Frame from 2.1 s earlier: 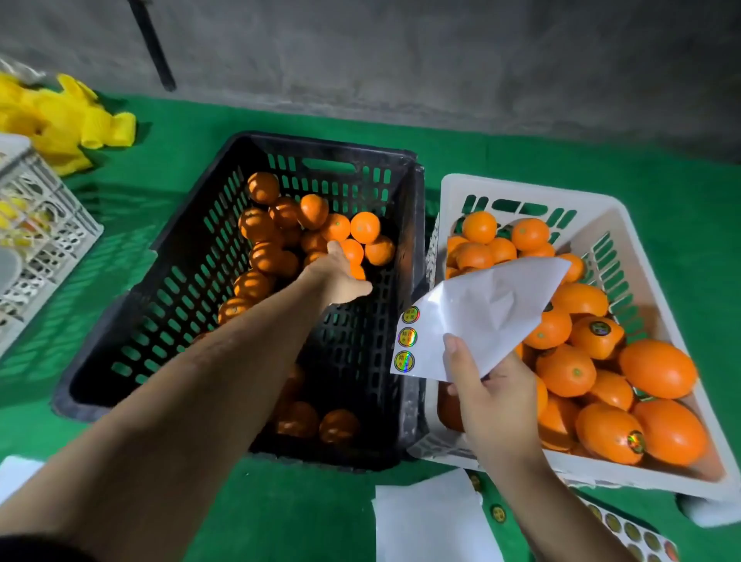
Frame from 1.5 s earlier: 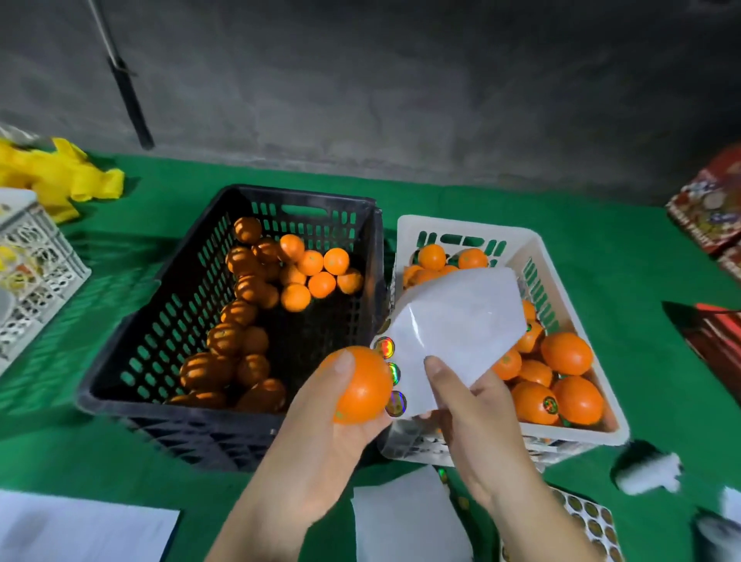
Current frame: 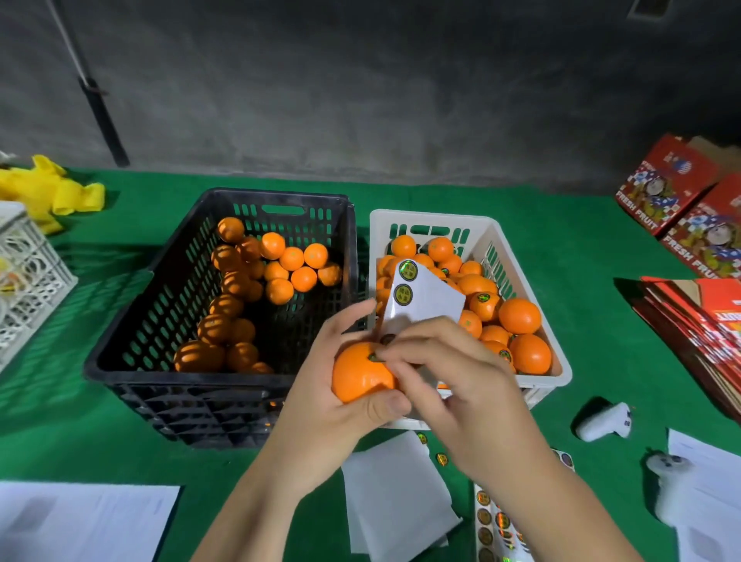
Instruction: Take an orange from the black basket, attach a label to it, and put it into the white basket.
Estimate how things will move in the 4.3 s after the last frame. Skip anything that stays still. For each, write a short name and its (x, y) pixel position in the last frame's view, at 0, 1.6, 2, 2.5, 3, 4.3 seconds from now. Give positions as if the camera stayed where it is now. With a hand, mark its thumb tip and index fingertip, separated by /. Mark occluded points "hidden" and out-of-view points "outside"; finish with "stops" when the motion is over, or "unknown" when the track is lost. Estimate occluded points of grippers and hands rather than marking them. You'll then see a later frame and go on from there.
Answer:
white sticker backing sheet: (419, 301) (358, 316) (390, 312) (389, 309) (388, 305) (450, 426)
orange: (364, 373) (422, 253) stops
orange: (279, 291) (279, 291) (286, 285) (297, 275) (309, 265) (393, 398)
left hand: (420, 402)/(385, 308) (341, 319)/(333, 277) (303, 298)/(315, 270) unknown
right hand: (398, 362)/(385, 351) (386, 300)/(376, 289) (404, 301)/(403, 289) unknown

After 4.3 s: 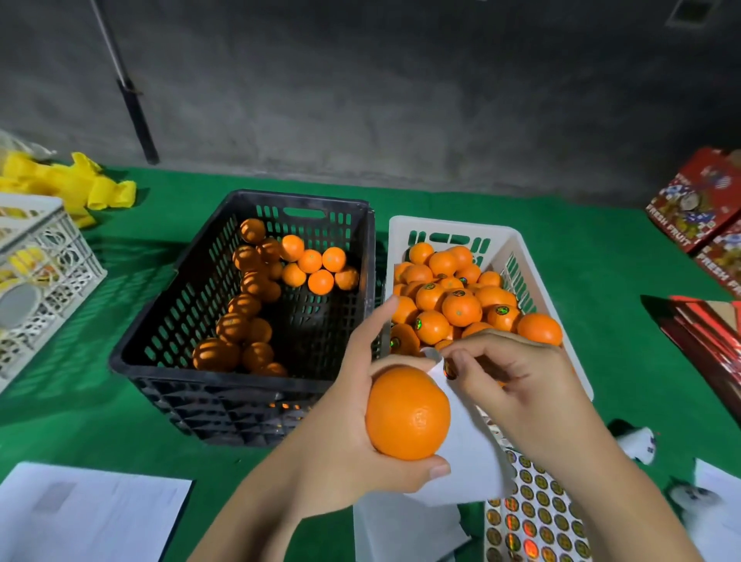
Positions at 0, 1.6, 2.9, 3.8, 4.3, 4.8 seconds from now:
white sticker backing sheet: (465, 446) (403, 337) (396, 307) (402, 311) (432, 342) (436, 350)
orange: (408, 413) (407, 413) (441, 276) stops
orange: (292, 247) (292, 247) (292, 242) (345, 269) (350, 329) (368, 360)
round holographic label: hidden hidden (378, 268) (394, 264) (401, 281) (411, 305)
left hand: (447, 465)/(386, 300) (368, 362)/(389, 354) (300, 277)/(313, 245) (349, 264)/(361, 269) (379, 340)/(363, 298) (401, 369)/(396, 324)
right hand: (455, 362)/(441, 365) (408, 453)/(397, 374) (408, 307)/(410, 301) (415, 312)/(414, 287) (437, 337)/(439, 323) (426, 361)/(481, 312)

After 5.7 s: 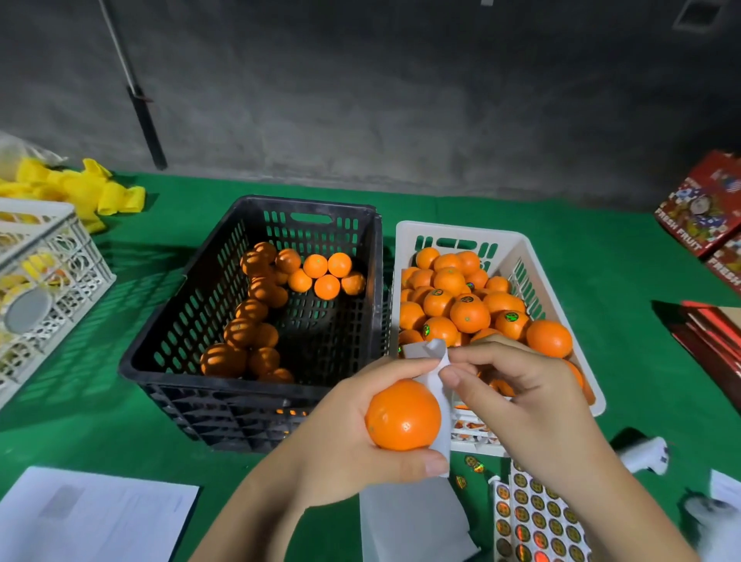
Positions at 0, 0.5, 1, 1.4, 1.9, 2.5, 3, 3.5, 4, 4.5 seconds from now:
white sticker backing sheet: (435, 400) (443, 421) (463, 374) (439, 385) (395, 324) (392, 348) (406, 329) (411, 332) (424, 329) (463, 335)
orange: (403, 415) (398, 429) (396, 384) (396, 386) (390, 407) (476, 284) stops
orange: hidden hidden hidden hidden hidden hidden hidden (274, 397) (328, 307) (384, 373)
round holographic label: (442, 353) (458, 371) (481, 355) (413, 364) (403, 374) hidden hidden hidden hidden hidden
left hand: (449, 462)/(442, 356) (444, 474)/(448, 367) (450, 399)/(424, 340) (439, 385)/(427, 342) (380, 347)/(410, 351) (361, 322)/(367, 333) (335, 354)/(334, 342) (293, 397)/(295, 369) (328, 271)/(344, 282) (411, 355)/(399, 348)
right hand: (446, 373)/(440, 362) (459, 375)/(445, 374) (488, 352)/(475, 344) (421, 423)/(407, 353) (409, 428)/(388, 370) (448, 317)/(421, 324) (408, 335)/(405, 319) (411, 342)/(411, 326) (428, 344)/(419, 318) (463, 345)/(487, 319)

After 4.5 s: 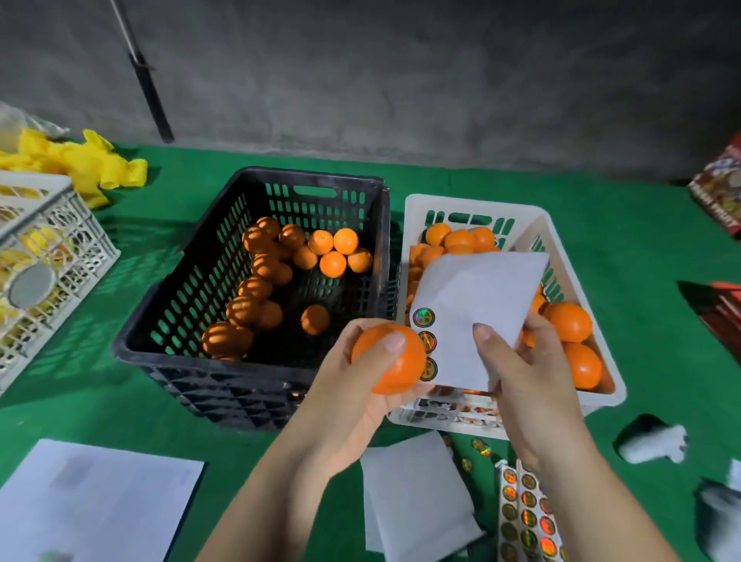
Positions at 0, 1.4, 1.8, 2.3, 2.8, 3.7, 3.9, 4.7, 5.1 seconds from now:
white sticker backing sheet: (475, 319) (462, 316) (434, 313) (366, 355) (427, 339) (429, 291) (430, 289) (403, 344) (424, 484)
orange: (388, 358) (424, 379) (419, 389) (507, 306) (549, 278) stops
orange: (315, 319) (315, 319) (315, 319) (315, 319) (315, 319) (337, 299) (339, 297) (353, 343) (390, 421)
round holographic label: hidden hidden hidden hidden hidden (383, 278) (384, 276) (356, 301) (420, 384)
round holographic label: hidden hidden hidden hidden hidden (375, 290) (374, 289) (335, 310) (396, 373)
left hand: (415, 342)/(403, 333) (496, 436)/(467, 335) (453, 394)/(449, 329) (355, 332)/(339, 324) (362, 304)/(375, 305) (316, 332)/(332, 297) (343, 315)/(334, 290) (384, 342)/(357, 318) (436, 440)/(389, 337)
right hand: (473, 330)/(502, 301) (477, 363)/(462, 344) (424, 450)/(428, 351) (502, 340)/(524, 279) (506, 311)/(422, 313) (442, 312)/(434, 303) (445, 311)/(436, 314) (447, 351)/(503, 340) (418, 391)/(408, 356)

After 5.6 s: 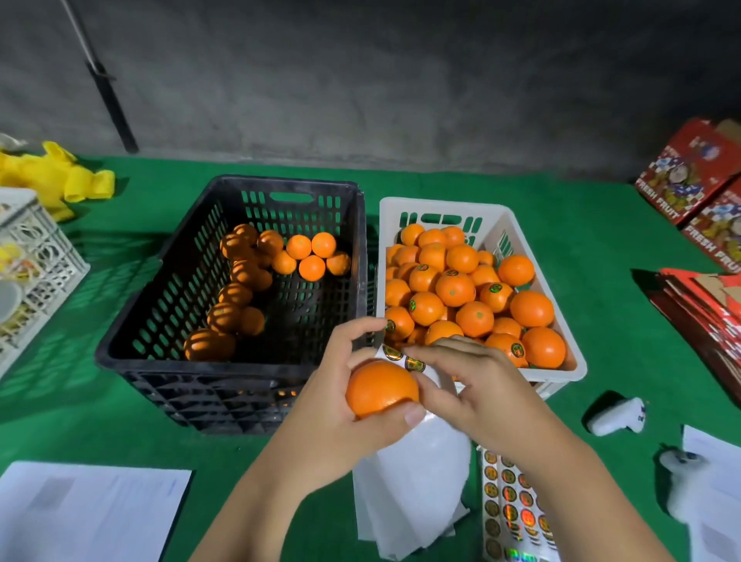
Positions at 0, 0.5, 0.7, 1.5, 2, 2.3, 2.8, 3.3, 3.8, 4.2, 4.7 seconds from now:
white sticker backing sheet: (419, 458) (429, 443) (428, 431) (457, 396) (449, 371) (433, 309) (407, 353) (399, 335) (353, 337) (349, 342) (354, 346)
orange: (382, 392) (399, 387) (393, 376) (396, 373) (380, 379) (417, 358) (478, 250) (477, 242) stops
orange: hidden hidden hidden hidden hidden hidden (245, 285) (245, 285) (245, 285) (237, 289) (346, 251)
round holographic label: (415, 364) (446, 330) (467, 304) (418, 346) (405, 348) (452, 285) (490, 232) hidden hidden hidden hidden
round holographic label: (393, 352) (416, 341) (403, 337) hidden hidden hidden (361, 308) (371, 293) (356, 277) (351, 284) hidden
left hand: (425, 414)/(383, 317) (444, 422)/(401, 302) (435, 401)/(400, 303) (438, 374)/(408, 310) (409, 363)/(386, 307) (392, 335)/(384, 303) (376, 312)/(374, 313) (371, 302)/(373, 311) (277, 303)/(289, 293) (258, 334)/(257, 317) (337, 270)/(353, 268)
right hand: (408, 378)/(402, 350) (449, 323)/(430, 329) (474, 307)/(470, 304) (397, 412)/(416, 329) (382, 420)/(408, 331) (420, 381)/(449, 304) (471, 244)/(479, 222) (405, 322)/(409, 316) (380, 318)/(390, 310) (374, 320)/(387, 307) (386, 319)/(389, 304)

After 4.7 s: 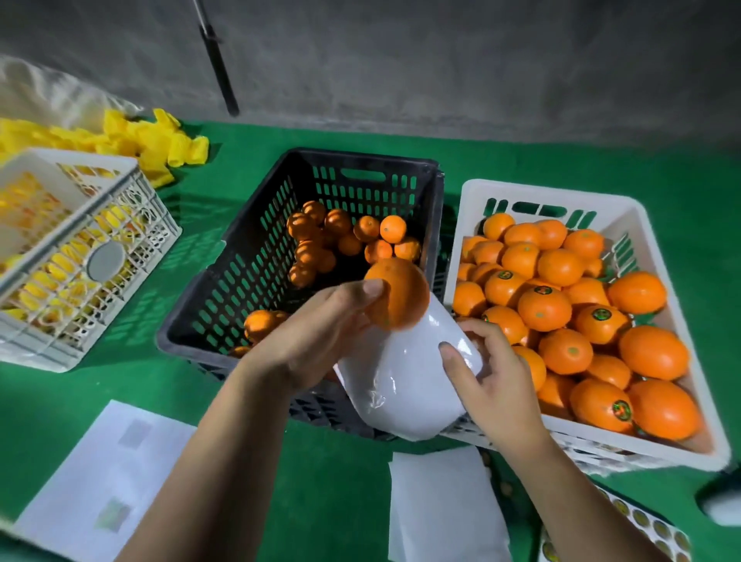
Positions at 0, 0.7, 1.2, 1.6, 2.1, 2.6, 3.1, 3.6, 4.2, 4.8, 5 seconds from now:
white sticker backing sheet: (405, 371) (461, 445) (446, 499) (445, 505) (457, 528) (446, 519) (444, 519) (444, 504) (439, 512) (494, 555) (520, 539)
orange: (395, 293) (470, 425) (487, 454) (475, 458) (542, 484) (536, 467) (535, 468) (531, 456) (516, 442) (646, 542) (666, 512)
round holographic label: hidden hidden hidden hidden (509, 375) (496, 382) (505, 394) (489, 373) (495, 381) (561, 451) (580, 454)
left hand: (390, 293)/(413, 284) (438, 388)/(456, 369) (471, 431)/(446, 385) (455, 437)/(452, 388) (509, 449)/(472, 396) (508, 433)/(475, 382) (508, 439)/(472, 383) (498, 418)/(470, 370) (492, 427)/(464, 374) (550, 511)/(496, 379) (560, 498)/(508, 357)
right hand: (448, 347)/(455, 325) (465, 373)/(447, 350) (471, 411)/(489, 414) (485, 420)/(490, 423) (503, 395)/(505, 376) (509, 407)/(493, 384) (525, 416)/(511, 377) (499, 450)/(503, 349) (512, 438)/(495, 363) (573, 458)/(525, 384) (597, 463)/(561, 382)

